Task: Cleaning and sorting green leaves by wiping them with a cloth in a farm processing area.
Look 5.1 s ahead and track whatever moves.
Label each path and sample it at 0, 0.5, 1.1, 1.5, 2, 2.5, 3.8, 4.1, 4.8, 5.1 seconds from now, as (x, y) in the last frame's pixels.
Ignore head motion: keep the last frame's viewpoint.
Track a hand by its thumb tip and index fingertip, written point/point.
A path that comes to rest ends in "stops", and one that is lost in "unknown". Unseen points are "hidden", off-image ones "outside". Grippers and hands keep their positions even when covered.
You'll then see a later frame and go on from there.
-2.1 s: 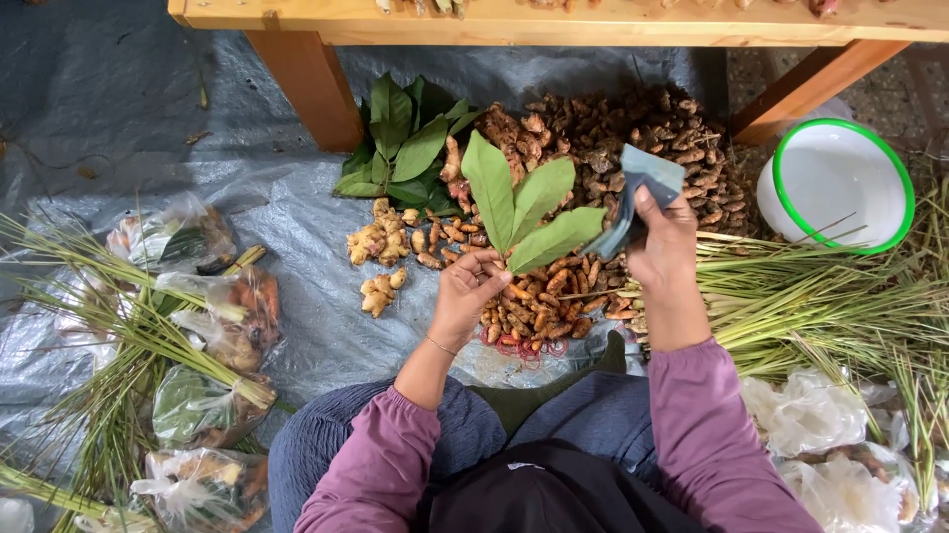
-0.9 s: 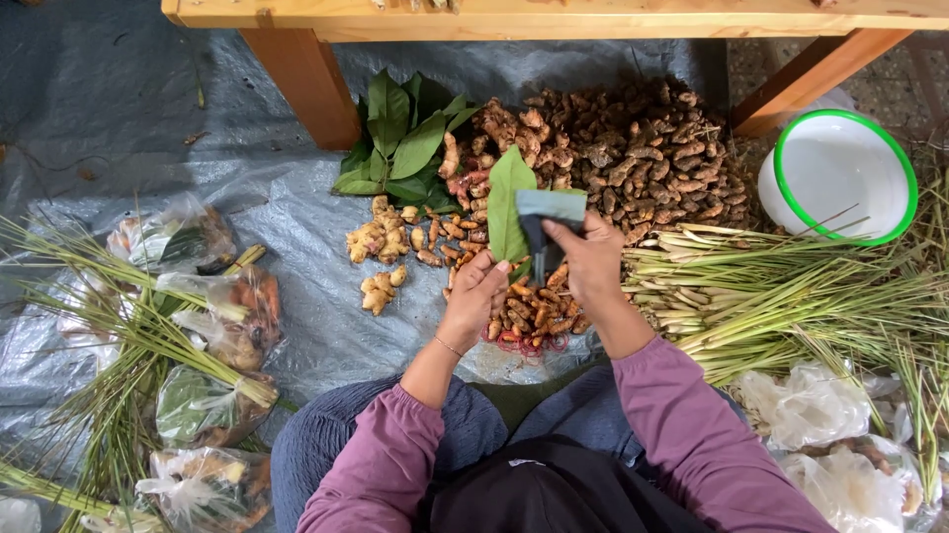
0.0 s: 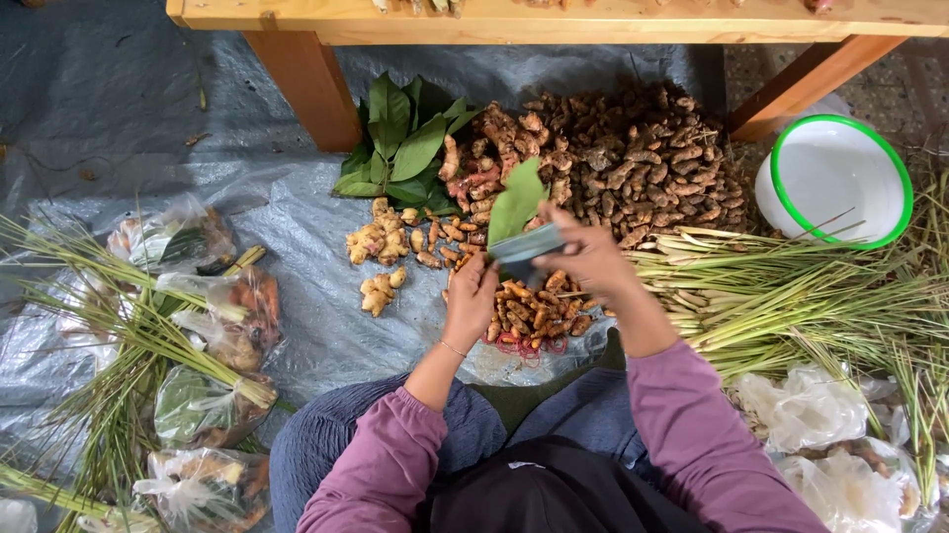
blue-grey cloth: (525, 249) (543, 230) (624, 188) (486, 276) (498, 279) (547, 233) (527, 248) (566, 220) (596, 218) (512, 260)
sprig of green leaves: (517, 207) (541, 223) (546, 261) (507, 203) (528, 215) (555, 290) (529, 204) (538, 246) (491, 204) (498, 196)
left hand: (492, 264)/(505, 261) (508, 272)/(517, 283) (505, 276)/(518, 279) (499, 271)/(501, 257) (510, 282)/(507, 268) (529, 283)/(541, 286) (511, 267)/(525, 256) (525, 278)/(532, 285) (487, 258)/(493, 247) (494, 263)/(495, 250)
right hand: (536, 265)/(536, 234) (536, 223)/(545, 219) (626, 175)/(641, 163) (495, 267)/(497, 257) (501, 269)/(509, 252) (557, 209)/(562, 211) (526, 229)/(546, 230) (570, 200)/(587, 208) (592, 198)/(592, 186) (503, 264)/(508, 257)

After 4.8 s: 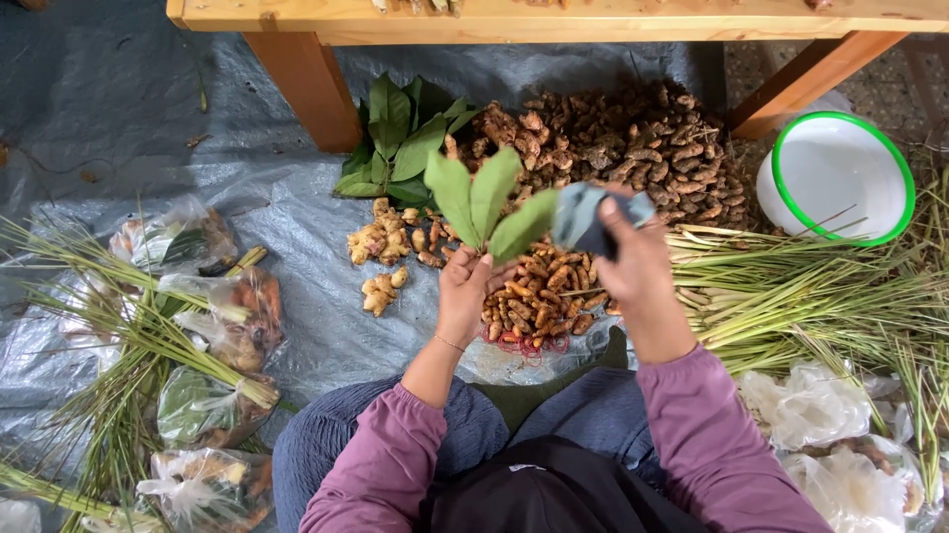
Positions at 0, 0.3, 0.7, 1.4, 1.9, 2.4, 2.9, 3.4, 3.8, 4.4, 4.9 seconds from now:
blue-grey cloth: (595, 218) (512, 260) (547, 237) (614, 206) (512, 274) (521, 271) (520, 265) (558, 234) (600, 210) (560, 240) (552, 243)
sprig of green leaves: (491, 204) (497, 196) (508, 197) (513, 196) (539, 217) (531, 228) (520, 211) (528, 209) (528, 222) (518, 218) (534, 228)
left hand: (487, 258)/(492, 247) (494, 263)/(495, 250) (512, 268)/(516, 262) (489, 264)/(494, 248) (501, 264)/(502, 244) (489, 261)/(501, 261) (497, 269)/(493, 250) (516, 267)/(525, 267) (513, 272)/(519, 268) (507, 273)/(515, 271) (518, 282)/(527, 285)
right hand: (591, 197)/(591, 186) (503, 264)/(508, 257) (547, 215)/(557, 216) (626, 183)/(632, 186) (494, 269)/(504, 258) (507, 254)/(516, 250) (507, 254)/(518, 248) (546, 213)/(558, 215) (595, 189)/(609, 195) (545, 227)/(554, 220) (529, 228)/(548, 225)

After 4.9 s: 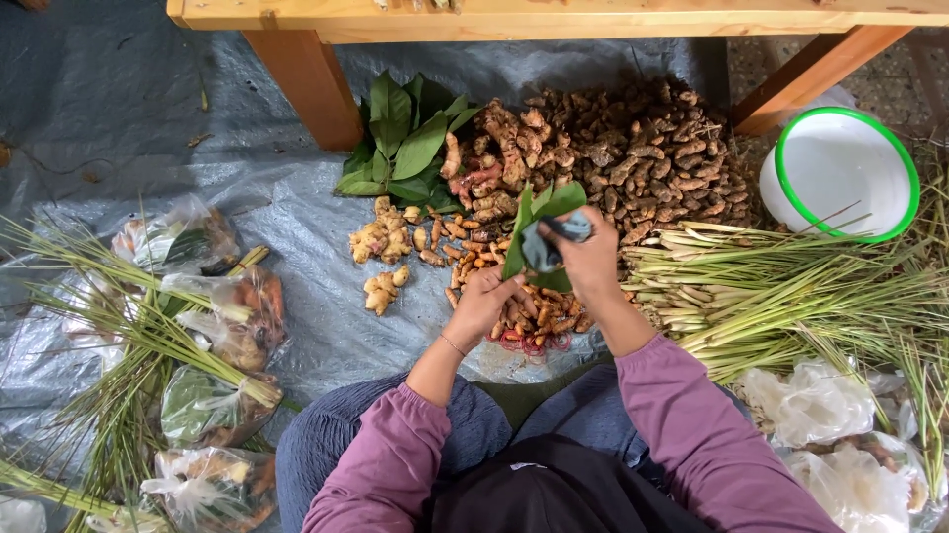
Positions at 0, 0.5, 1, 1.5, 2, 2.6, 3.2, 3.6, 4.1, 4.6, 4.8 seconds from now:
blue-grey cloth: (553, 240) (613, 201) (523, 271) (536, 252) (577, 217) (560, 224) (529, 157) outside outside (398, 134) (407, 158)
sprig of green leaves: (535, 225) (559, 264) (517, 234) (547, 261) (558, 273) (516, 208) outside outside outside outside outside
left hand: (519, 279)/(528, 282) (526, 292)/(535, 292) (516, 300)/(520, 270) (528, 292)/(536, 300) (527, 287)/(535, 293) (491, 262)/(489, 262) (310, 18)/(326, 21) outside outside (407, 183)/(386, 149) (393, 180)/(385, 156)
right hand: (530, 225)/(549, 222) (615, 178)/(632, 184) (508, 281)/(515, 266) (515, 243)/(533, 234) (558, 201)/(578, 197) (553, 213)/(561, 212) (523, 146)/(533, 131) outside outside (404, 133)/(379, 118) (416, 163)/(391, 144)

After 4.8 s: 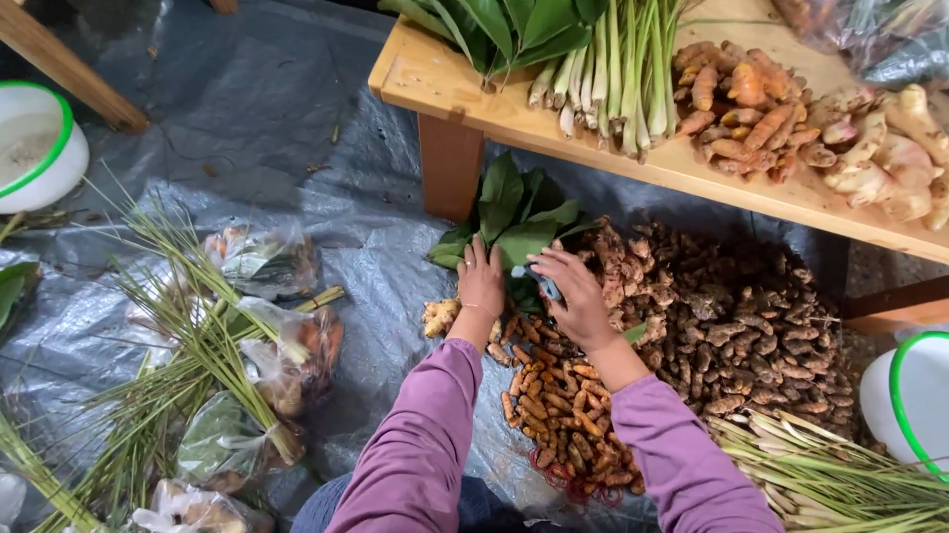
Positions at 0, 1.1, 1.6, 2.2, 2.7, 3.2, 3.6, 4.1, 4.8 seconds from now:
blue-grey cloth: (540, 280) (613, 431) (643, 416) (632, 419) (621, 427) (687, 412) (613, 437) (661, 410) (812, 401)
sprig of large green leaves: (512, 225) (593, 338) (618, 358) (598, 351) (603, 361) (615, 371) (600, 350) (618, 370) (632, 387)
left hand: (495, 272)/(496, 246) (582, 446)/(581, 411) (602, 448)/(602, 436) (587, 423)/(588, 425) (596, 431)/(595, 428) (609, 440)/(609, 440) (578, 424)/(585, 423) (600, 450)/(599, 428) (601, 460)/(600, 427)
right hand: (545, 284)/(532, 264) (603, 424)/(611, 406) (642, 397)/(650, 391) (628, 400)/(641, 400) (614, 419)/(627, 415) (683, 392)/(692, 397) (606, 425)/(622, 417) (670, 392)/(680, 393) (833, 386)/(850, 398)

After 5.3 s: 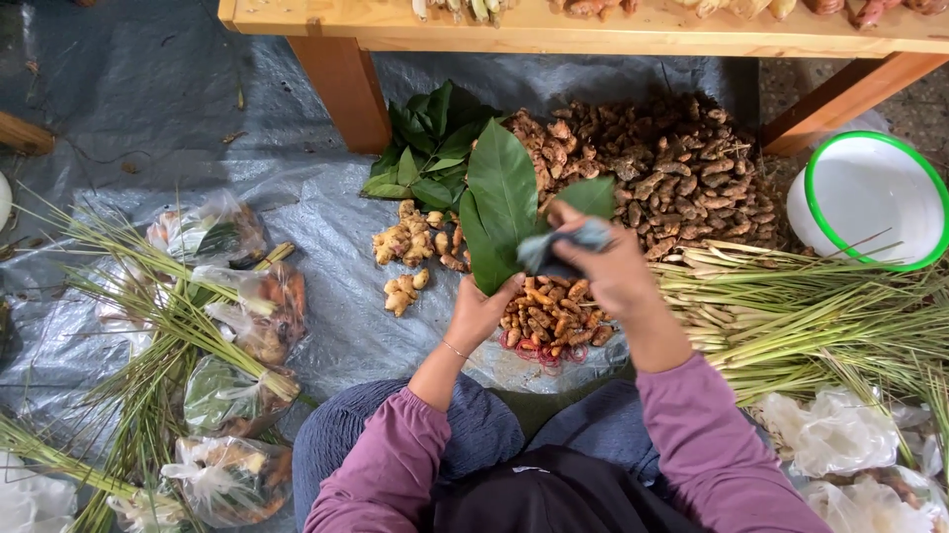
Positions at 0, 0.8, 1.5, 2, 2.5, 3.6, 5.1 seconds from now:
blue-grey cloth: (560, 249) (594, 228) (700, 192) (521, 300) (547, 260) (591, 226) (579, 249)
sprig of large green leaves: (516, 204) (553, 246) (570, 259) (549, 235) (521, 228) (554, 239) (541, 258)
left hand: (519, 282)/(518, 271) (546, 306)/(544, 293) (541, 313)/(540, 300) (529, 317)/(526, 299) (527, 293)/(529, 300) (527, 274)/(535, 279) (506, 266)/(515, 272)
right hand: (552, 246)/(546, 230) (586, 209)/(596, 204) (712, 173)/(724, 172) (518, 300)/(506, 290) (534, 252)/(541, 239) (584, 209)/(597, 202) (579, 241)/(587, 227)

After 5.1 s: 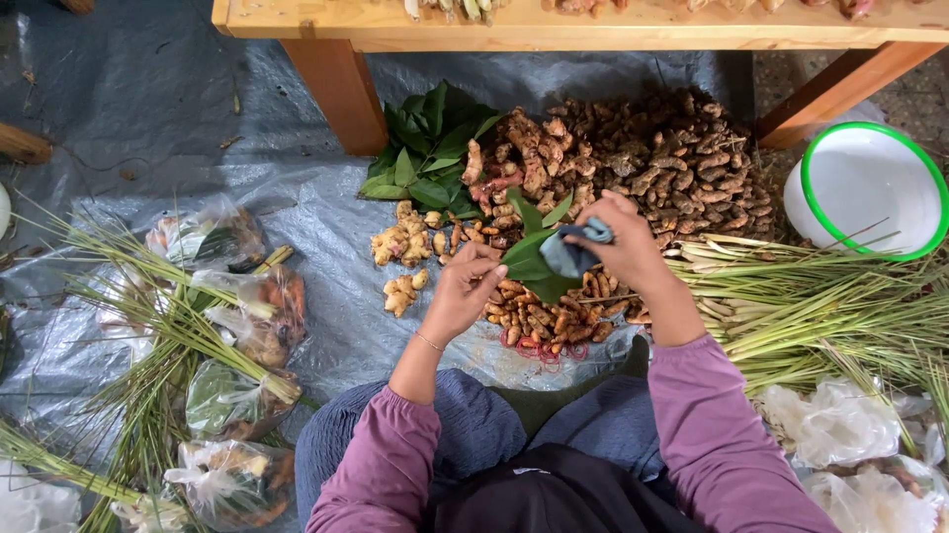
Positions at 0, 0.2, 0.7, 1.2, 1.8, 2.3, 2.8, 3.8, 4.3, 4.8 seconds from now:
blue-grey cloth: (574, 247) (608, 222) (537, 296) (523, 267) (588, 215) (591, 221) (632, 201) (555, 237) (634, 196) (565, 247)
sprig of large green leaves: (535, 258) (537, 233) (476, 168) (516, 171) (494, 197) (488, 196) (498, 214) (522, 214) (552, 241) (529, 224)
left hand: (500, 266)/(510, 272) (492, 264)/(502, 271) (484, 253)/(492, 240) (518, 270)/(506, 250) (531, 286)/(515, 270) (504, 264)/(500, 253) (474, 260)/(482, 258) (524, 284)/(526, 293) (535, 285)/(529, 309) (504, 264)/(518, 287)
right hand: (573, 239)/(581, 225) (603, 210)/(619, 196) (522, 283)/(521, 269) (523, 249)/(527, 244) (595, 194)/(603, 194) (589, 203)/(597, 194) (651, 178)/(649, 181) (555, 216)/(572, 219) (640, 176)/(659, 183) (562, 227)/(574, 210)

